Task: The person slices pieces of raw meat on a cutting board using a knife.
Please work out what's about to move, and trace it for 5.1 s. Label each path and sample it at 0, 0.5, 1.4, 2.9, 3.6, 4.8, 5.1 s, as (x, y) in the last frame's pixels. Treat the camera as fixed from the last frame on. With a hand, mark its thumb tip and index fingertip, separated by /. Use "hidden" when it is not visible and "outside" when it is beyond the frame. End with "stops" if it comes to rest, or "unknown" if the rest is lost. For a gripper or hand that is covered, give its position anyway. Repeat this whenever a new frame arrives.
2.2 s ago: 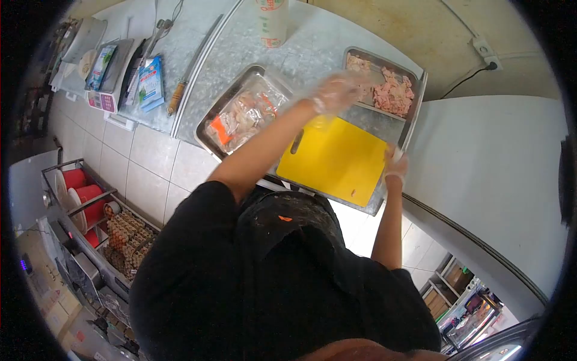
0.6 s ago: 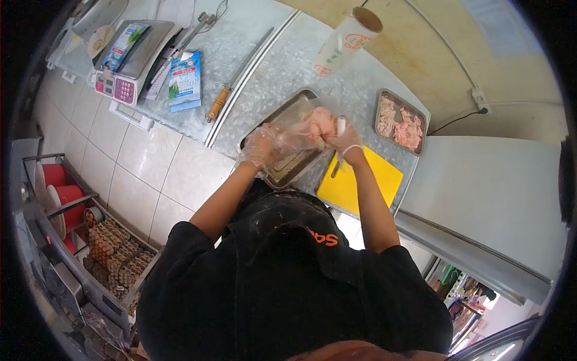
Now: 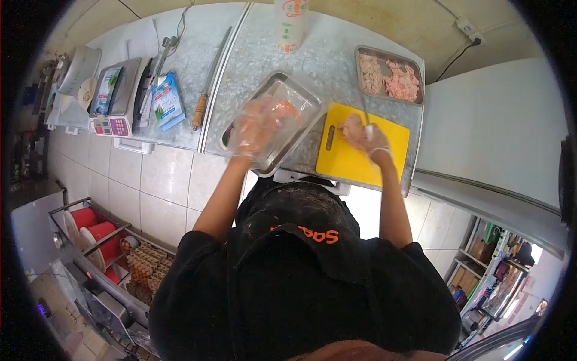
long knife with white handle: (364, 106) (382, 130) (448, 132) (450, 128) (415, 150) (393, 168) (385, 143)
clump of raw pink meat: (353, 129) (364, 136) (351, 128) stops
strip of raw meat: hidden hidden (411, 158) (429, 161) (391, 148) (386, 148) (383, 146)
left hand: (280, 118)/(266, 100) (366, 145)/(367, 136) (410, 169)/(411, 162) (388, 166)/(388, 153) (394, 152)/(393, 142) (387, 152)/(380, 148) (381, 147)/(376, 146)
right hand: (358, 139)/(368, 130) (370, 151)/(376, 145) (428, 165)/(430, 164) (433, 163)/(435, 160) (407, 174)/(409, 175) (397, 192)/(386, 202) (387, 168)/(384, 170)

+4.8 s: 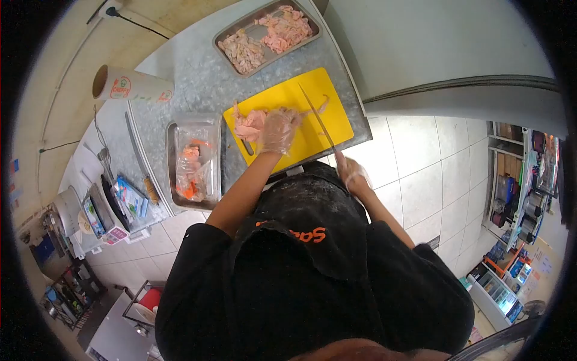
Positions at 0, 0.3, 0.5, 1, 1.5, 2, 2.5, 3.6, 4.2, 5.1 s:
long knife with white handle: (324, 129) (300, 109) (312, 128) (325, 148) (304, 74) (287, 83) (278, 75) (258, 113) (281, 104) (337, 80)
strip of raw meat: (301, 115) (299, 114) (299, 117) (298, 116) (295, 121) (390, 330) (404, 301) hidden hidden hidden
strip of raw meat: hidden hidden hidden hidden hidden hidden hidden hidden (292, 157) (319, 161)
left hand: (303, 119)/(296, 118) (296, 117)/(293, 119) (296, 117)/(293, 118) (296, 119)/(292, 114) (289, 117)/(295, 118) (346, 321)/(338, 296) (364, 279)/(356, 238) (260, 136)/(251, 118) (295, 153)/(295, 148) (323, 169)/(325, 152)
right hand: (341, 154)/(341, 166) (316, 134)/(320, 134) (328, 153)/(333, 162) (344, 167)/(349, 183) (319, 118)/(330, 105) (306, 115)/(312, 106) (297, 103)/(303, 98) (284, 142)/(286, 131) (297, 164)/(302, 145) (326, 142)/(331, 131)

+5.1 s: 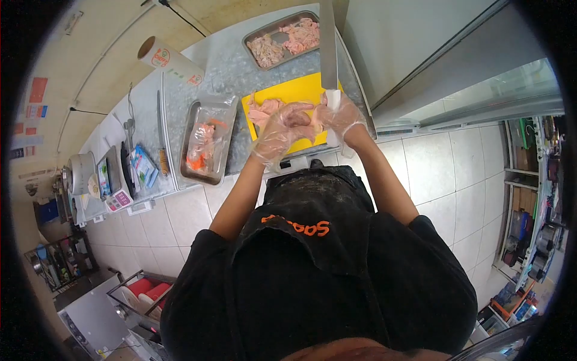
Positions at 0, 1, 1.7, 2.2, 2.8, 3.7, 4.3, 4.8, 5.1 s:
long knife with white handle: (329, 56) (341, 51) (344, 72) (331, 100) (333, 103) (334, 101) (329, 119) (338, 134) (341, 134)
strip of raw meat: (312, 125) (305, 109) (317, 103) (327, 109) (326, 108) (322, 107) (313, 111) stops
left hand: (313, 128)/(317, 116) (306, 122)/(291, 123) (304, 105)/(304, 106) (328, 117)/(326, 109) (328, 116)/(326, 112) (325, 111)/(325, 102) (317, 113)/(313, 114) stops
right hand: (320, 108)/(325, 102) (316, 101)/(327, 100) (341, 98)/(346, 90) (339, 126)/(346, 130) (342, 135)/(342, 130) (343, 124)/(348, 136) (346, 153)/(348, 141) (355, 158)/(355, 151) (358, 155)/(356, 147)

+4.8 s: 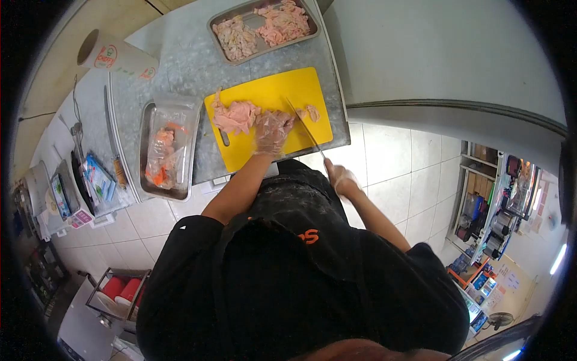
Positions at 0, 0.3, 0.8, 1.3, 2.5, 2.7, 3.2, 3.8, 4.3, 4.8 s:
long knife with white handle: (311, 137) (315, 139) (301, 119) (301, 115) (277, 113) (269, 105) outside (298, 58) (313, 103) (317, 122)
strip of raw meat: (289, 118) (290, 117) (287, 120) (276, 109) hidden hidden hidden hidden hidden hidden
strip of raw meat: hidden hidden hidden hidden hidden hidden hidden (283, 123) (301, 111) (298, 106)
left hand: (293, 121)/(289, 120) (294, 120)/(290, 119) (293, 121)/(288, 123) (281, 114)/(280, 110) (244, 108)/(239, 98) (246, 130)/(237, 110) (224, 114)/(223, 113) (285, 132)/(278, 129) (305, 122)/(305, 108) (302, 108)/(303, 105)
right hand: (328, 165)/(328, 156) (332, 164)/(329, 153) (324, 152)/(319, 139) (321, 141)/(328, 152) (309, 130)/(314, 124) (300, 132)/(303, 128) (289, 20)/(294, 11) (296, 118)/(299, 113) (324, 131)/(328, 140) (331, 146)/(336, 153)

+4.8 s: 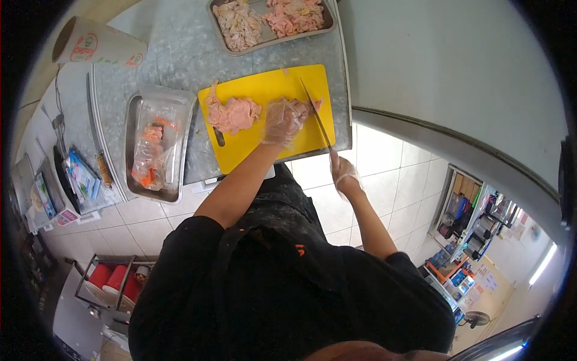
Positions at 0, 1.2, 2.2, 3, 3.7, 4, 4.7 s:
long knife with white handle: (320, 124) (316, 136) (327, 165) (304, 127) (318, 183) (318, 60) outside
strip of raw meat: (304, 108) (293, 113) (291, 116) (286, 120) (286, 125) (284, 118) (308, 54)
left hand: (308, 112)/(309, 108) (296, 118)/(296, 114) (291, 123)/(297, 112) (290, 123)/(290, 118) (290, 131)/(289, 127) (292, 122)/(289, 119) (316, 58)/(309, 65)
right hand: (334, 152)/(337, 157) (330, 159)/(334, 176) (340, 190)/(341, 207) (318, 158)/(322, 165) (319, 190)/(333, 194) (308, 104)/(319, 101) (321, 27)/(324, 24)

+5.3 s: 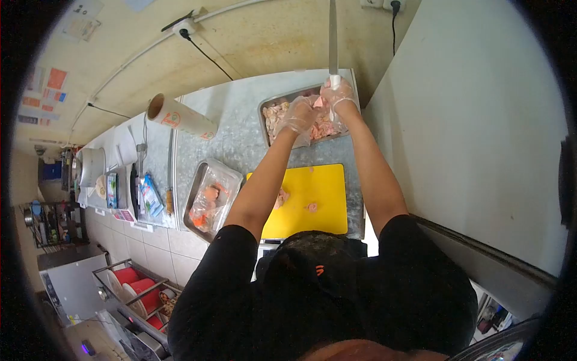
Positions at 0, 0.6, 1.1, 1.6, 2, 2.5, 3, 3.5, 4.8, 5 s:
long knife with white handle: (334, 43) (333, 53) (321, 77) (316, 177) (303, 114) (249, 179) (259, 144) (310, 188) (331, 196) (330, 199)
clump of raw pink meat: (281, 198) (281, 198) (281, 198) (281, 198) (275, 194) (268, 198) (260, 205) (267, 201) stops
strip of raw meat: hidden hidden hidden hidden hidden hidden (259, 200) (288, 216) (325, 208) (324, 205)
left hand: (325, 111)/(324, 102) (325, 109)/(322, 104) (320, 108)/(318, 99) (272, 176)/(271, 169) (269, 200)/(265, 191) (270, 210)/(269, 204) (249, 221)/(244, 192) (292, 219)/(296, 215) (327, 214)/(324, 204) (324, 209)/(324, 205)
right hand: (326, 85)/(327, 85) (323, 87)/(326, 85) (332, 105)/(336, 103) (314, 200)/(322, 193) (304, 153)/(312, 151) (270, 202)/(278, 194) (259, 202)/(266, 195) (314, 234)/(318, 231) (336, 231)/(340, 228) (337, 230)/(339, 220)

